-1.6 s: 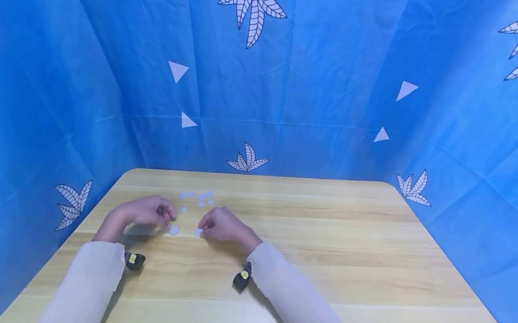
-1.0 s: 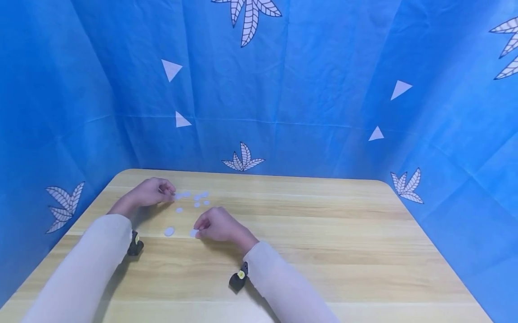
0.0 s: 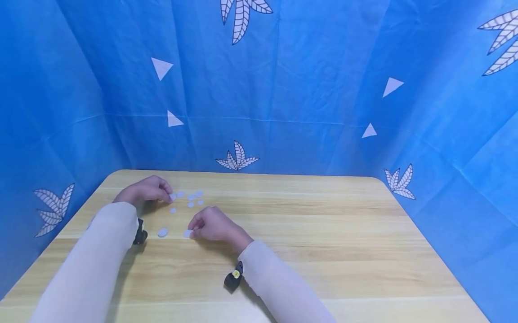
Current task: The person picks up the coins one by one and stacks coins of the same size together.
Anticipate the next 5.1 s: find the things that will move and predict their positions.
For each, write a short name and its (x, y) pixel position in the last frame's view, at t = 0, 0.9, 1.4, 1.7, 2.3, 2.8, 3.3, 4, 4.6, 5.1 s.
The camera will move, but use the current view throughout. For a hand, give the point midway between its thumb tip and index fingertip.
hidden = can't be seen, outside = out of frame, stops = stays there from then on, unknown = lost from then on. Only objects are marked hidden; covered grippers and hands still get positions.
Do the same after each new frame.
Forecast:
silver coin: (172, 196) (169, 191) (167, 189) (166, 189) (165, 190) (169, 200) (173, 207) (177, 218) (182, 229) (185, 231)
left hand: (168, 197) (163, 190) (160, 185) (159, 185) (158, 187) (164, 196) (165, 204) (170, 216) (175, 226) (178, 228)

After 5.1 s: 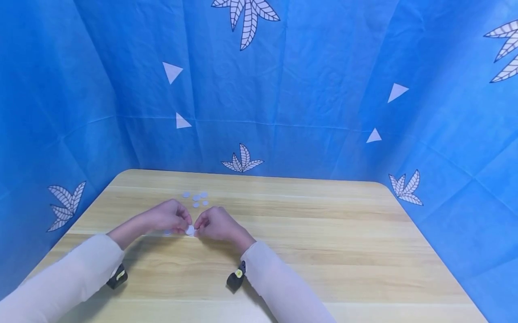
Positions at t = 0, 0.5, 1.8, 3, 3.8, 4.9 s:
left hand: (184, 227) (184, 228) (182, 233) (182, 221) (182, 195) (184, 194)

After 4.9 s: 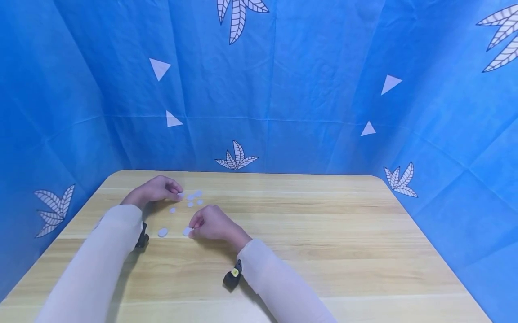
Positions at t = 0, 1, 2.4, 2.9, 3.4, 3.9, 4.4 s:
silver coin: (180, 195) (182, 192) (177, 210) (179, 219) (180, 224) (181, 227) (184, 230)
left hand: (178, 194) (177, 190) (171, 207) (174, 216) (175, 222) (175, 224) (176, 227)

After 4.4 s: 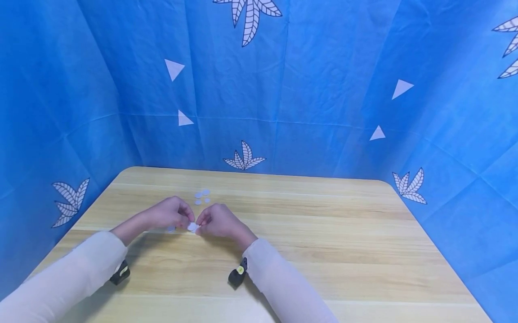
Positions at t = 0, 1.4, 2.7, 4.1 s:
left hand: (184, 224) (184, 229) (185, 229) (192, 195)

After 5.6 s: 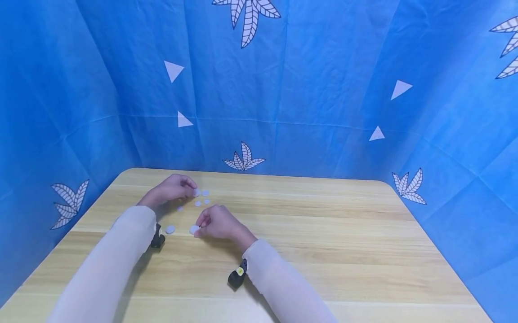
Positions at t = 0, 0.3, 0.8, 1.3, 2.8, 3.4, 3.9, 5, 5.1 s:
silver coin: (197, 193) (196, 189) (195, 191) (191, 199) (191, 225) (193, 227) stops
left hand: (191, 191) (189, 187) (189, 188) (184, 195) (184, 222) (186, 226) stops

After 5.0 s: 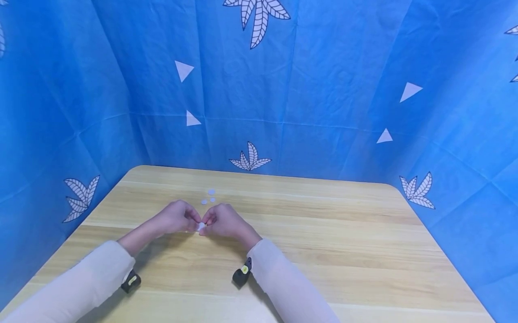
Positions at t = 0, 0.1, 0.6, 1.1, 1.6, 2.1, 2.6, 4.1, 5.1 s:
silver coin: (212, 191) (212, 191) (212, 191) (212, 191) (212, 191) (212, 191) (212, 192) (205, 190) (199, 193)
left hand: (194, 227) (194, 227) (193, 223) (197, 199) (205, 193) (206, 191) (208, 192) (200, 188) (193, 190)

